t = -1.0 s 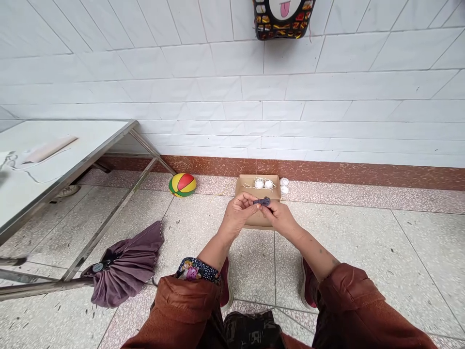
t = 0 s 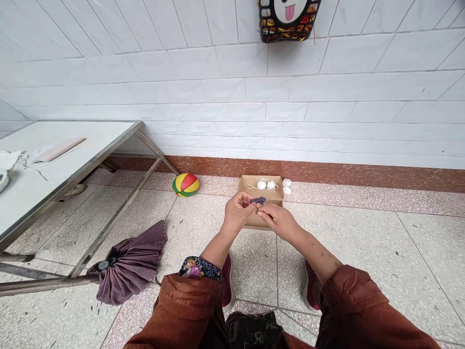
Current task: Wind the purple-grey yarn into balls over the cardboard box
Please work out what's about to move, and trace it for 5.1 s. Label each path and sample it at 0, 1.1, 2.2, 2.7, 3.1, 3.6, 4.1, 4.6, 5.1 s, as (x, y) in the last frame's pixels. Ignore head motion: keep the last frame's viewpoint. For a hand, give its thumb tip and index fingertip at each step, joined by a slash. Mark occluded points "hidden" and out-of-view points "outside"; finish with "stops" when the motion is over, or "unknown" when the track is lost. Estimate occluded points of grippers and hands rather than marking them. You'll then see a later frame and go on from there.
small purple-grey yarn bundle: (259, 201) (261, 208) (270, 211) (258, 199) (265, 212) (256, 205) (249, 225) (240, 211) (257, 223)
left hand: (256, 205)/(253, 201) (260, 212)/(259, 208) (265, 214)/(263, 211) (255, 204)/(251, 201) (260, 215)/(259, 213) (255, 212)/(248, 208) (246, 228)/(242, 225) (237, 216)/(232, 214) (251, 231)/(246, 225)
right hand: (259, 213)/(256, 216) (266, 206)/(261, 208) (268, 201)/(266, 203) (257, 213)/(256, 216) (265, 206)/(263, 208) (255, 216)/(255, 217) (248, 216)/(246, 218) (241, 229)/(239, 229) (252, 220)/(252, 223)

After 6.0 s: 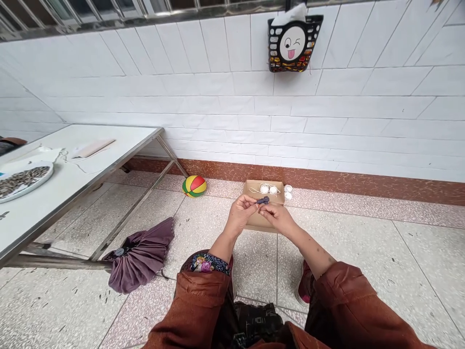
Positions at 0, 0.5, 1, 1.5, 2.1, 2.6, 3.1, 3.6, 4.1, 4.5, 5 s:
small purple-grey yarn bundle: (263, 201) (265, 208) (257, 202) (264, 205) (256, 202) (261, 211) (254, 204) (261, 212) (256, 205) (265, 211) (259, 203)
left hand: (260, 205)/(254, 203) (262, 212)/(258, 209) (254, 206)/(251, 202) (261, 207)/(256, 205) (259, 206)/(256, 200) (264, 214)/(262, 209) (258, 207)/(254, 204) (265, 216)/(261, 211) (259, 209)/(257, 205) (266, 213)/(267, 208) (259, 207)/(257, 203)
right hand: (261, 212)/(258, 215) (266, 200)/(265, 204) (260, 210)/(259, 213) (266, 205)/(262, 208) (260, 211)/(258, 214) (269, 203)/(266, 206) (259, 213)/(258, 217) (266, 205)/(263, 209) (261, 212)/(258, 215) (269, 202)/(266, 205) (260, 214)/(257, 215)

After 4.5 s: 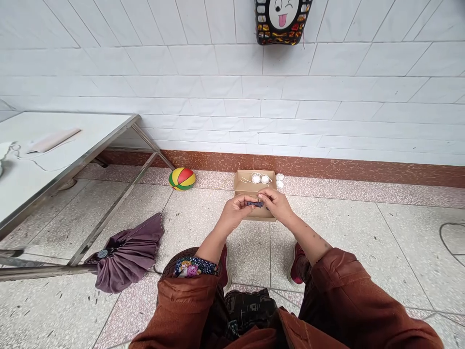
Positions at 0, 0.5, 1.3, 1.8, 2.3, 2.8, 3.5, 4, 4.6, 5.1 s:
small purple-grey yarn bundle: (256, 204) (250, 196) (254, 197) (257, 205) (253, 196) (263, 208) (249, 197) (262, 200) (260, 202) (256, 197)
left hand: (257, 207)/(258, 201) (250, 200)/(248, 196) (251, 200)/(247, 196) (255, 207)/(252, 205) (251, 200)/(246, 197) (260, 210)/(256, 207) (247, 202)/(243, 200) (258, 204)/(254, 195) (256, 207)/(256, 194) (256, 202)/(254, 195)
right hand: (260, 195)/(257, 198) (251, 207)/(248, 209) (250, 207)/(247, 208) (258, 198)/(254, 200) (248, 212)/(246, 214) (259, 196)/(256, 200) (250, 208)/(249, 211) (258, 199)/(256, 204) (260, 194)/(260, 198) (257, 200)/(256, 205)

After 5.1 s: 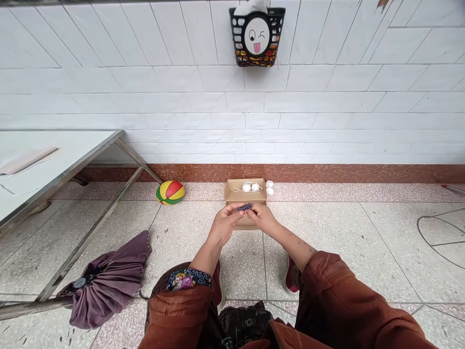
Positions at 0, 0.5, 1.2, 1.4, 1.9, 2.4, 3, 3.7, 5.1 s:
small purple-grey yarn bundle: (245, 207) (240, 206) (240, 218) (250, 226) (236, 229) (234, 211) (247, 221) (244, 221) (243, 217)
left hand: (244, 213)/(242, 205) (245, 210)/(242, 205) (243, 221)/(239, 218) (247, 232)/(243, 227) (237, 234)/(232, 229) (233, 218)/(229, 212) (248, 225)/(244, 220) (247, 225)/(241, 221) (240, 222)/(239, 215)
right hand: (246, 210)/(245, 215) (246, 210)/(244, 212) (248, 219)/(245, 220) (250, 212)/(247, 215) (240, 251)/(237, 253) (243, 209)/(239, 212) (250, 209)/(248, 212) (252, 213)/(249, 216) (244, 226)/(241, 227)

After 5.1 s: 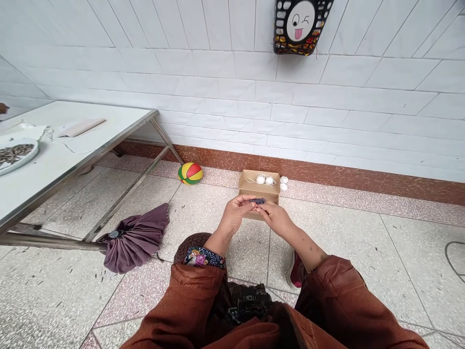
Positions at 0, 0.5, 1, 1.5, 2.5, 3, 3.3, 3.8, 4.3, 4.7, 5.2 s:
small purple-grey yarn bundle: (258, 201) (264, 210) (255, 200) (268, 212) (264, 208) (254, 204) (267, 213) (254, 200) (260, 204) (255, 202) (261, 206)
left hand: (255, 204)/(254, 198) (262, 212)/(259, 209) (254, 203)/(250, 200) (263, 214)/(261, 209) (260, 210)/(256, 206) (254, 207)/(251, 204) (263, 216)/(259, 211) (251, 204)/(247, 201) (256, 208)/(251, 205) (252, 206)/(248, 203) (259, 208)/(253, 205)
right hand: (258, 209)/(255, 210) (268, 196)/(266, 199) (254, 214)/(252, 217) (262, 202)/(261, 205) (257, 206)/(257, 211) (257, 209)/(254, 211) (270, 195)/(268, 198) (250, 218)/(248, 220) (266, 200)/(263, 204) (255, 213)/(252, 214) (263, 208)/(259, 210)

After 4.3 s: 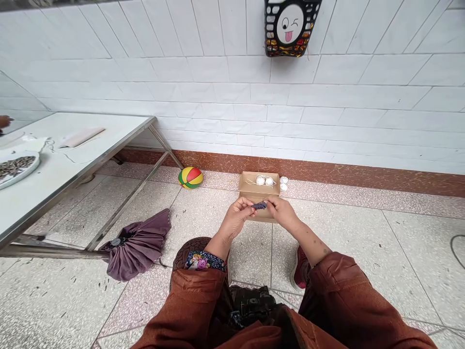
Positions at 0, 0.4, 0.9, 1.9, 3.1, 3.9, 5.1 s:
small purple-grey yarn bundle: (259, 206) (254, 203) (261, 207) (281, 210) (235, 227) (263, 239) (271, 251)
left hand: (255, 209)/(251, 206) (251, 208)/(247, 205) (258, 209)/(253, 207) (286, 215)/(276, 209) (235, 235)/(231, 229) (266, 254)/(259, 241) (269, 262)/(264, 248)
right hand: (265, 202)/(263, 205) (255, 214)/(252, 216) (262, 209)/(259, 211) (285, 205)/(283, 209) (241, 221)/(243, 228) (270, 246)/(267, 250) (269, 230)/(266, 236)

